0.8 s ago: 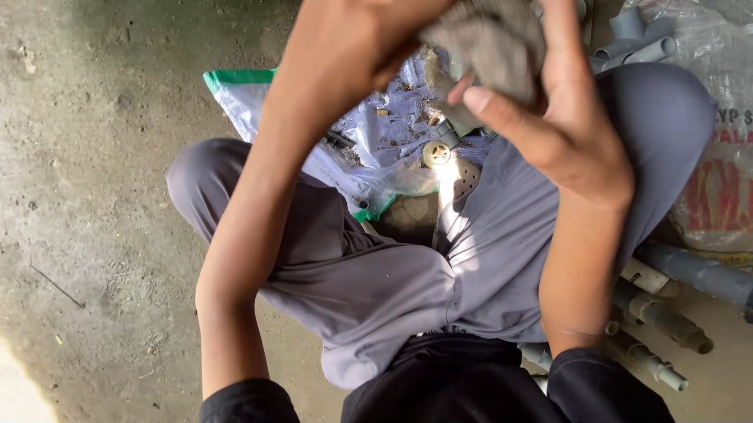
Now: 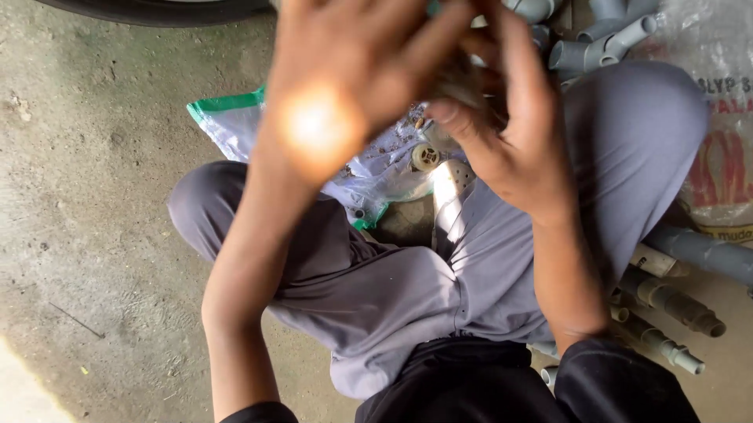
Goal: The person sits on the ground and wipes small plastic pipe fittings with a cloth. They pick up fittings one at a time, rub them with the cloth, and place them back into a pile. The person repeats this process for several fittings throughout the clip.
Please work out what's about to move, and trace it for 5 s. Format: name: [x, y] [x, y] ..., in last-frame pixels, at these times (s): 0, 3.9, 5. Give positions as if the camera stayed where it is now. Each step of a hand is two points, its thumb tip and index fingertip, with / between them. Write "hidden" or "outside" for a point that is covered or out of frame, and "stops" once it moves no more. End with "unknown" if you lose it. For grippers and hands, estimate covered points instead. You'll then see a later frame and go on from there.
frayed gray-brown cloth: [461, 73] [393, 107] [403, 81]
wide beige pipe coupling: hidden [353, 119] [365, 52]
left hand: [440, 5]/[435, 17] [370, 155]/[230, 84] [412, 121]/[266, 1]
right hand: [446, 104]/[476, 7] [380, 61]/[412, 94] [365, 26]/outside

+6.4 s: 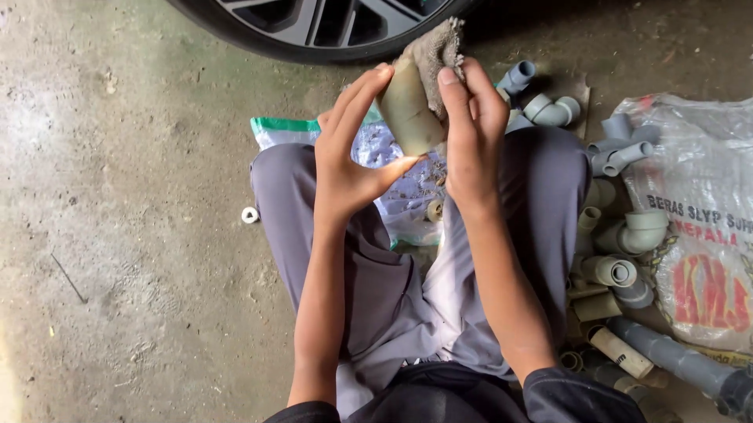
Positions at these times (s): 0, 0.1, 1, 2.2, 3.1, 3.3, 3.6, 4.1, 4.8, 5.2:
frayed gray-brown cloth: [438, 61] [429, 58] [461, 75] [454, 103] [425, 109] [420, 104] [408, 128] [408, 138] [437, 149] [457, 139]
wide beige pipe coupling: [408, 108] [404, 106] [393, 111] [409, 93] [382, 111] [383, 111] [366, 118] [374, 131] [397, 135] [411, 125]
left hand: [428, 150]/[389, 76] [423, 148]/[385, 75] [412, 156]/[360, 80] [432, 135]/[360, 48] [412, 162]/[311, 77] [391, 166]/[312, 70] [332, 119]/[351, 75] [347, 117]/[363, 80] [372, 132]/[366, 69] [399, 127]/[371, 69]
right hand: [446, 71]/[440, 91] [435, 76]/[429, 101] [500, 68]/[496, 69] [461, 126]/[474, 159] [430, 147]/[433, 157] [441, 148]/[447, 167] [437, 153]/[407, 131] [415, 126]/[411, 113] [431, 134]/[434, 130] [446, 118]/[450, 123]

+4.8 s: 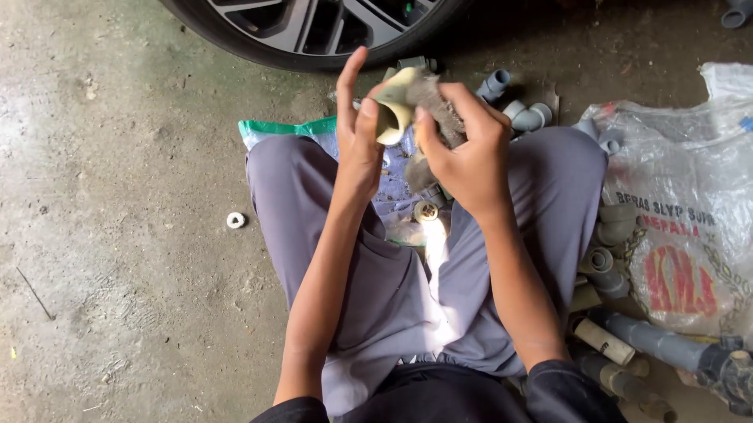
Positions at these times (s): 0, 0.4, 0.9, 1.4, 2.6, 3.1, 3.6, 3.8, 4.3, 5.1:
frayed gray-brown cloth: [433, 118] [451, 109] [456, 120] [433, 104] [405, 62] [418, 43] [422, 117] [433, 116] [468, 114] [467, 129]
wide beige pipe coupling: [394, 108] [408, 99] [412, 112] [391, 105] [393, 100] [398, 112] [395, 119] [399, 121] [437, 102] [442, 114]
left hand: [373, 100]/[363, 50] [398, 97]/[369, 48] [411, 103]/[370, 51] [378, 105]/[349, 58] [374, 97]/[365, 58] [375, 100]/[397, 54] [372, 106]/[388, 71] [382, 108]/[396, 74] [393, 100]/[391, 57] [435, 133]/[437, 87]
right hand: [427, 102]/[430, 100] [441, 89]/[443, 95] [449, 91]/[442, 80] [441, 101]/[431, 74] [425, 82]/[412, 62] [427, 31]/[444, 25] [436, 96]/[418, 66] [418, 119]/[429, 76] [452, 93]/[477, 67] [475, 78]/[481, 65]

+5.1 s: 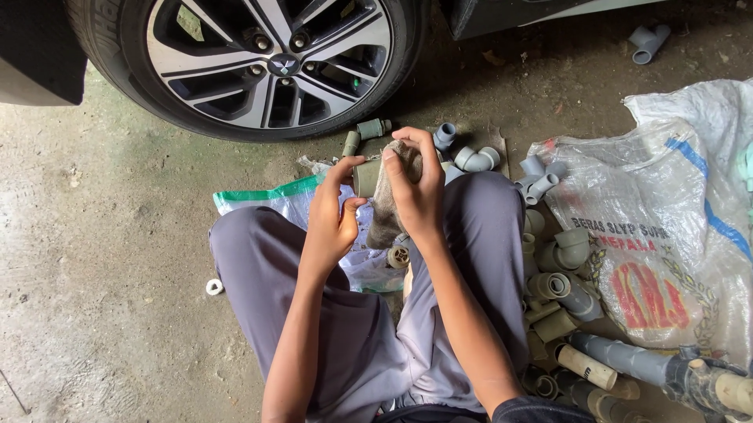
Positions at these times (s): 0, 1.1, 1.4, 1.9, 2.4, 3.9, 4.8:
frayed gray-brown cloth: [391, 188] [395, 190] [398, 190] [359, 171] [340, 176] [369, 188] [391, 242]
wide beige pipe coupling: [368, 179] [372, 179] [375, 179] [346, 196] [360, 191] [414, 234] [439, 237]
left hand: [365, 194]/[361, 157] [367, 195]/[374, 171] [393, 219]/[344, 142] [376, 210]/[340, 149] [366, 202]/[341, 160] [380, 176]/[382, 160] [347, 249]/[387, 218]
right hand: [388, 149]/[394, 137] [391, 153]/[390, 141] [400, 150]/[396, 139] [370, 176]/[386, 135] [332, 215]/[358, 171] [399, 255]/[407, 198] [414, 243]/[426, 205]

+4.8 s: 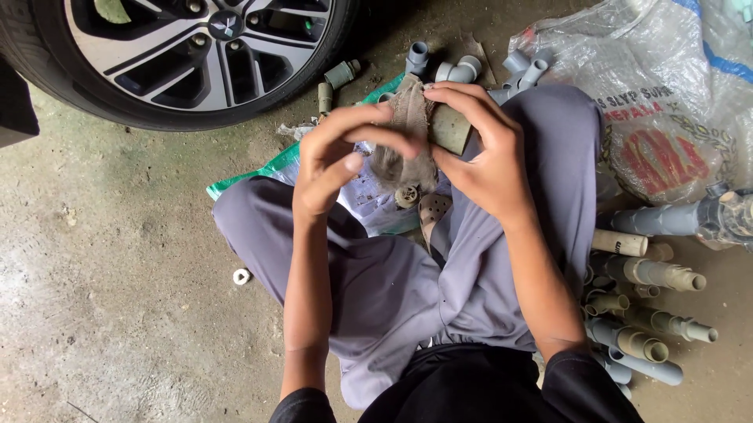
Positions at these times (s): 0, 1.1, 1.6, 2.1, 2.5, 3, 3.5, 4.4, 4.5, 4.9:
frayed gray-brown cloth: [400, 139] [403, 140] [428, 130] [431, 95] [400, 117] [373, 122] [297, 95] [295, 124] [288, 124] [279, 121]
wide beige pipe coupling: [447, 127] [433, 133] [461, 122] [472, 88] [444, 109] [415, 118] [331, 71] [289, 57] [288, 58] [311, 35]
left hand: [356, 157]/[387, 117] [417, 172]/[416, 126] [442, 153]/[438, 104] [452, 95]/[447, 58] [420, 146]/[417, 94] [386, 161]/[394, 96] [327, 113]/[270, 51] [291, 132]/[292, 121] [288, 134]/[292, 125] [260, 100]/[284, 114]
right hand: [423, 144]/[425, 94] [437, 146]/[438, 107] [466, 128]/[475, 93] [484, 97]/[504, 61] [463, 110]/[470, 80] [427, 117]/[434, 86] [338, 39]/[353, 54] [317, 50]/[287, 10] [318, 56]/[286, 15] [345, 43]/[309, 9]

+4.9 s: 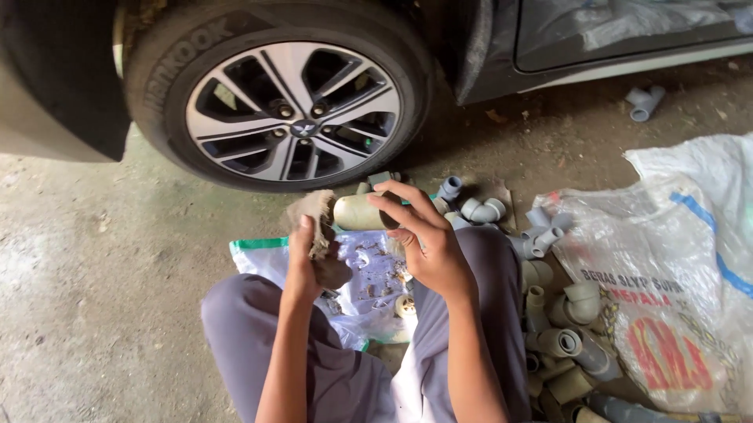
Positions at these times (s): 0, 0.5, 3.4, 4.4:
frayed gray-brown cloth: [315, 233] [352, 221] [443, 282] [501, 207]
wide beige pipe coupling: [364, 211] [428, 192] hidden hidden
left hand: [307, 215]/[322, 226] [347, 202]/[354, 216] [437, 265]/[461, 269] [350, 217]/[349, 217]
right hand: [388, 222]/[368, 196] [447, 193]/[447, 159] [459, 306]/[456, 259] [515, 213]/[492, 227]

